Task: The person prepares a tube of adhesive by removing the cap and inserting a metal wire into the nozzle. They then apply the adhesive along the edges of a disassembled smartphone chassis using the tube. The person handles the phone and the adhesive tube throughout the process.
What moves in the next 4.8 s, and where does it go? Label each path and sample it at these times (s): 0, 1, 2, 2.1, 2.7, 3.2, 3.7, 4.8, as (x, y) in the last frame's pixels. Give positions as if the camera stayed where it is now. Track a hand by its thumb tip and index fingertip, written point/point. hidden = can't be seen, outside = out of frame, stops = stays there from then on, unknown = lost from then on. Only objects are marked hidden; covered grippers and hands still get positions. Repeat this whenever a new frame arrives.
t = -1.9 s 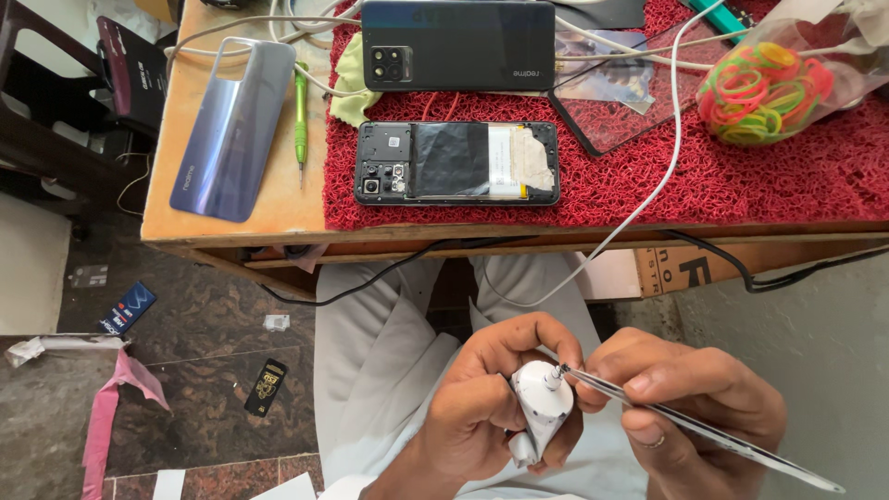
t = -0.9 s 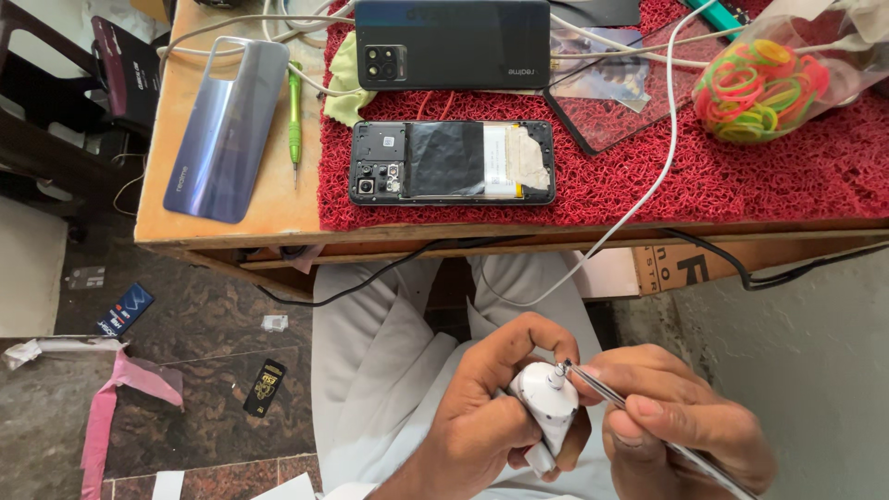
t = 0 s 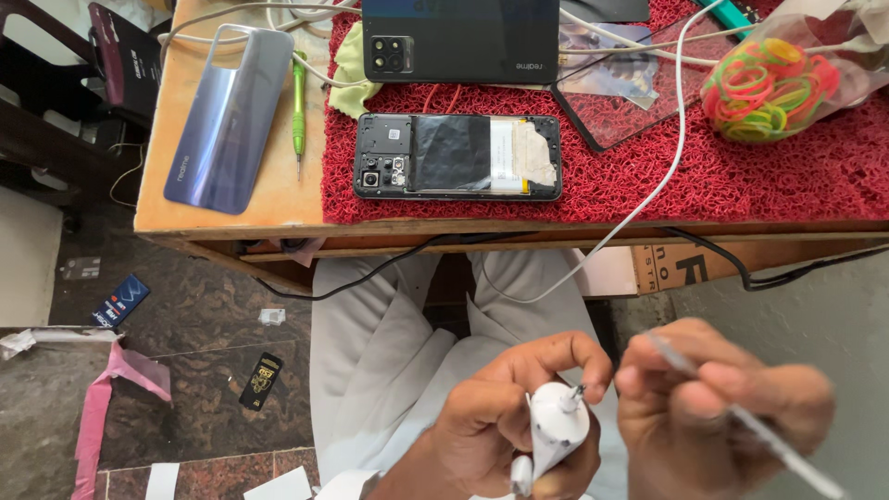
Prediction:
white adhesive tube: (556, 431) (543, 396) (556, 399) (554, 396) (552, 388) (554, 391) (553, 396) (552, 416)
metal tweezers: (743, 414) (666, 432) (669, 439) (667, 440) (666, 442) (669, 439) (678, 434) (703, 439)
left hand: (522, 430)/(567, 396) (520, 407)/(549, 356) (537, 416)/(554, 357) (535, 410)/(553, 352) (526, 409)/(549, 349) (530, 411)/(553, 351) (529, 417)/(558, 350) (521, 426)/(561, 379)
right hand: (692, 414)/(711, 388) (605, 414)/(639, 391) (622, 423)/(660, 397) (612, 425)/(655, 398) (606, 415)/(640, 391) (617, 409)/(637, 389) (630, 408)/(670, 391) (652, 427)/(663, 395)

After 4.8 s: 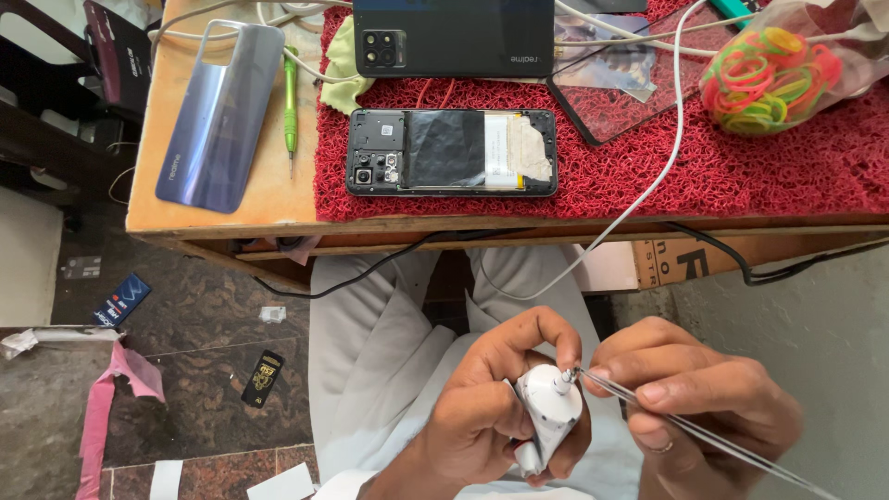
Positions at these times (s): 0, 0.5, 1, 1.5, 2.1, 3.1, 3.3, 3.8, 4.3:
white adhesive tube: (549, 411) (545, 419) (539, 402) (524, 372) (520, 372) (512, 363) (492, 345) (460, 368) (428, 392)
metal tweezers: (702, 433) (693, 426) (689, 432) (682, 365) (633, 327) (652, 326) (655, 296) (618, 317) (576, 340)
left hand: (518, 423)/(558, 374) (516, 426)/(563, 386) (513, 412)/(556, 358) (503, 381)/(533, 346) (502, 378)/(534, 349) (577, 393)/(546, 348) (553, 352)/(540, 313) (499, 337)/(494, 301) (500, 425)/(487, 359)
right hand: (649, 422)/(660, 389) (647, 426)/(647, 401) (623, 399)/(644, 379) (663, 354)/(628, 349) (664, 299)/(603, 336) (654, 331)/(612, 336) (622, 291)/(587, 285) (547, 207)/(557, 174) (579, 354)/(581, 311)

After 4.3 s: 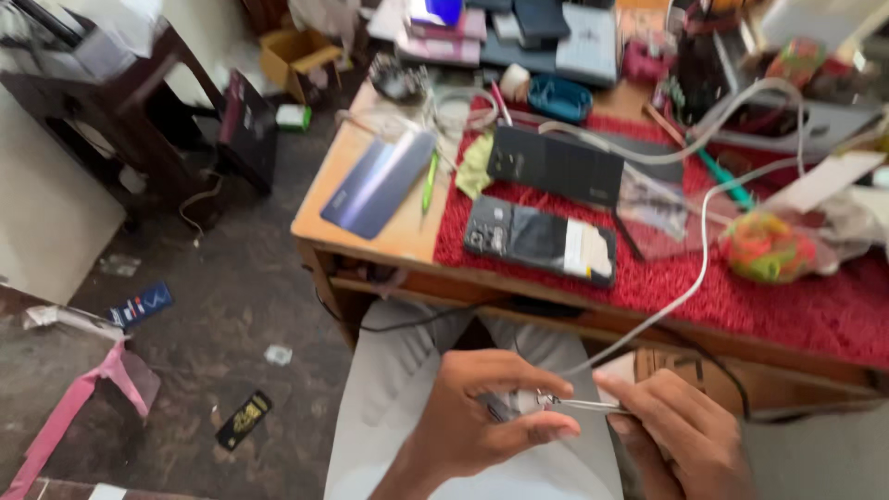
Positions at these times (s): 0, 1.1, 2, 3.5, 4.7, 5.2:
white adhesive tube: (511, 406) (526, 420) (533, 422) (528, 411) hidden hidden
metal tweezers: (611, 408) (596, 434) (590, 451) (607, 430) hidden hidden
left hand: (567, 434)/(557, 392) (572, 461)/(567, 414) (568, 457)/(568, 430) (542, 408)/(545, 405) unknown
right hand: (612, 422)/(619, 384) (594, 445)/(594, 427) (590, 468)/(587, 456) (606, 429)/(590, 422) (639, 406)/(623, 393) (601, 402)/(598, 395)

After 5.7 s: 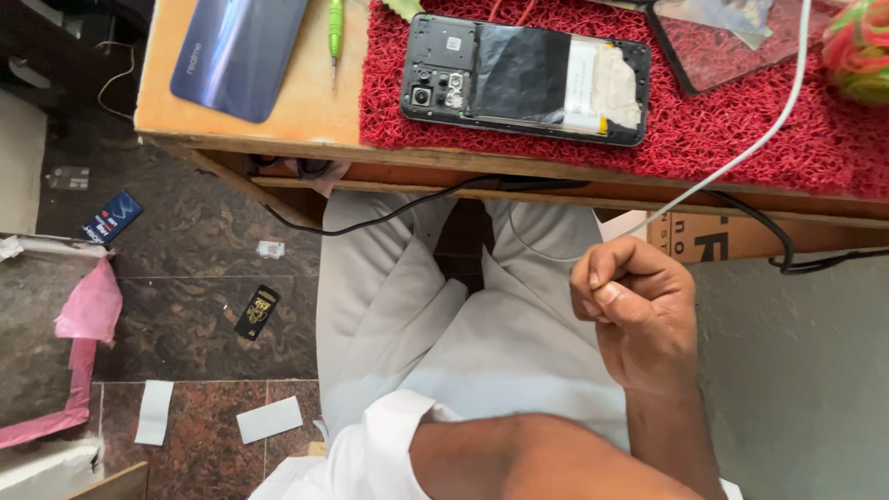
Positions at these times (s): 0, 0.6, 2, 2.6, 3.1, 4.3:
white adhesive tube: hidden (500, 453) (480, 393) (478, 386) (479, 387) (470, 381)
right hand: (606, 293)/(601, 287) (597, 307)/(593, 261) (602, 316)/(586, 309) (603, 298)/(588, 293) (606, 288)/(588, 290) (626, 270)/(609, 259)

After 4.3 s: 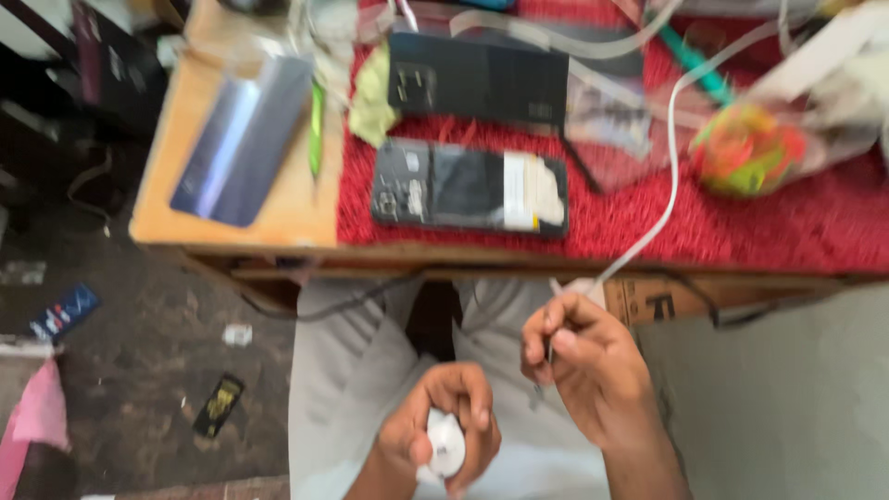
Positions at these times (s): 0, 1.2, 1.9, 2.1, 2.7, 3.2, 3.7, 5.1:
white adhesive tube: (443, 443) (448, 438) (482, 403) (485, 353) (539, 306) (525, 323) (543, 317) (552, 326)
metal tweezers: (545, 367) (578, 14) (565, 55) stops
left hand: (413, 448)/(475, 418) (433, 434)/(485, 408) (467, 401)/(502, 345) (475, 377)/(494, 286) (554, 331)/(486, 193) (531, 343)/(486, 245) (528, 338)/(535, 321) (533, 343)/(552, 351)
right hand: (567, 335)/(554, 327) (568, 11)/outside outside (696, 72)/(700, 27) (571, 332)/(579, 282) (546, 345)/(534, 327) (557, 332)/(552, 313) (552, 367)/(577, 300)

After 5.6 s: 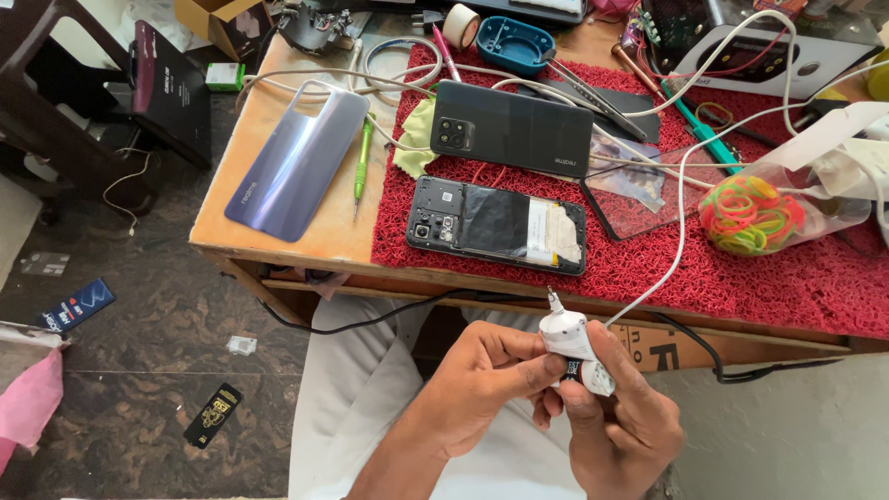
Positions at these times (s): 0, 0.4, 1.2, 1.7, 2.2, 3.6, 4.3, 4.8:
white adhesive tube: (572, 349) (571, 345) (571, 342) (560, 309) (516, 218) (465, 191) (537, 259) (502, 204)
left hand: (553, 362)/(572, 376) (555, 359)/(572, 376) (564, 362)/(560, 336) (552, 332)/(561, 308) (520, 268)/(516, 261) (435, 228)/(366, 155) (520, 291)/(486, 231) (444, 266)/(407, 205)
right hand: (566, 383)/(599, 331) (572, 377)/(597, 326) (577, 360)/(580, 335) (561, 343)/(564, 332) (531, 249)/(526, 230) (489, 180)/(475, 161) (698, 225)/(581, 255) (517, 120)/(528, 189)

